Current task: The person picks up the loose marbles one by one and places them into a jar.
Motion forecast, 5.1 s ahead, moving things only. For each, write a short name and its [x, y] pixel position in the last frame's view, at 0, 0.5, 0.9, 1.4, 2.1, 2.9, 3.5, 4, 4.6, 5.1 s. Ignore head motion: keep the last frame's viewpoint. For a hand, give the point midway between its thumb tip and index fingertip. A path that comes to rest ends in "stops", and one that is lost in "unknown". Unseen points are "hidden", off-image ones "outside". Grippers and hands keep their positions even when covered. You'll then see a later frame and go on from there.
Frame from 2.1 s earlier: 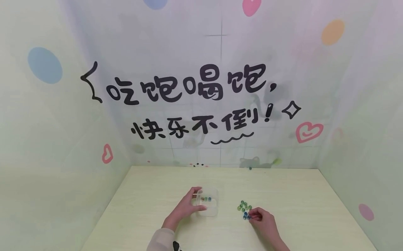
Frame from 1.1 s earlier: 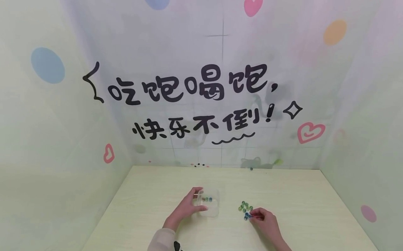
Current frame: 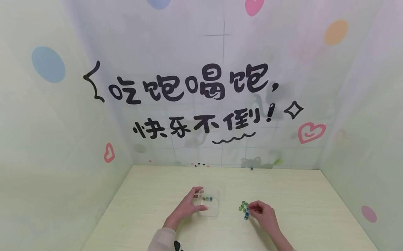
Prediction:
blue glass marble: [248, 208] [243, 203] [239, 200] [234, 197] [228, 196] [220, 199] [217, 201] hidden hidden hidden
right hand: [244, 209] [238, 203] [234, 199] [229, 197] [222, 196] [214, 199] [211, 202] [213, 202] [224, 201] [235, 200]

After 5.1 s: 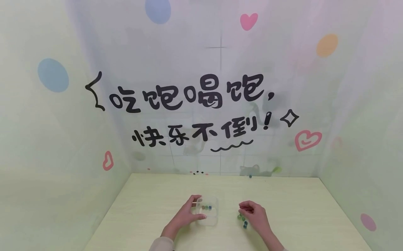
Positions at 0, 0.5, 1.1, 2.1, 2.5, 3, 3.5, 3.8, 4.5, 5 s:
right hand: [234, 208] [243, 209] [248, 213] [246, 218] [245, 219] stops

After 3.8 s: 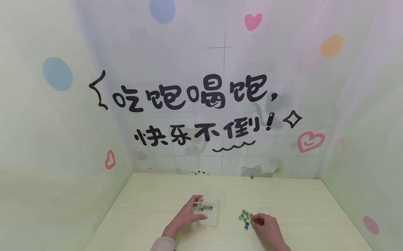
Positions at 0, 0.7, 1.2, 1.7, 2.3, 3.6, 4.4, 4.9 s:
pale green glass marble: [252, 222] [251, 222] [251, 222] [251, 220] [249, 218] [242, 212] [236, 211] [232, 210]
right hand: [247, 222] [246, 223] [246, 222] [246, 221] [245, 219] [237, 212] [230, 210] [227, 210]

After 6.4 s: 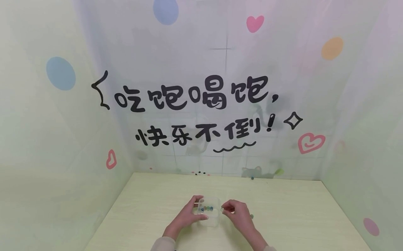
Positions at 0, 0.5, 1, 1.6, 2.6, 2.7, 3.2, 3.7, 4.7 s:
right hand: [216, 210] [213, 209] [212, 209] [211, 210] [222, 211] [222, 212] [227, 213] [233, 214] [239, 221]

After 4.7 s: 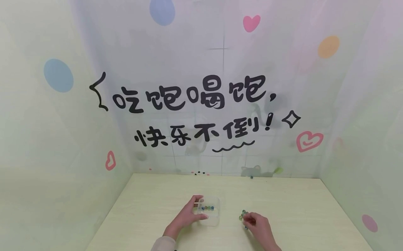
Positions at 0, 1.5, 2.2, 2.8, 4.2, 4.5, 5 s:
blue glass marble: hidden [248, 223] [249, 222] [248, 220] [243, 213] [242, 211] [238, 209]
right hand: [238, 220] [243, 221] [243, 223] [243, 222] [239, 213] [238, 212] [232, 208]

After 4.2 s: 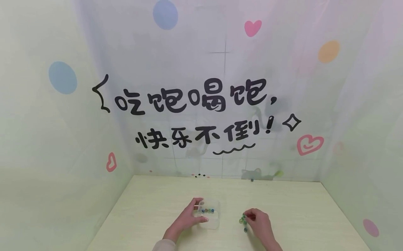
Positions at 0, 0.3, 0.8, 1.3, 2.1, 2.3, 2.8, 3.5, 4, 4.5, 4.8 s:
blue glass marble: [244, 215] [242, 214] [238, 211] [234, 209] [229, 208] [228, 208] [225, 208] [221, 208] [218, 210] [218, 210] [216, 220]
right hand: [240, 216] [238, 214] [232, 211] [228, 208] [223, 207] [222, 207] [219, 208] [215, 209] [213, 209] stops

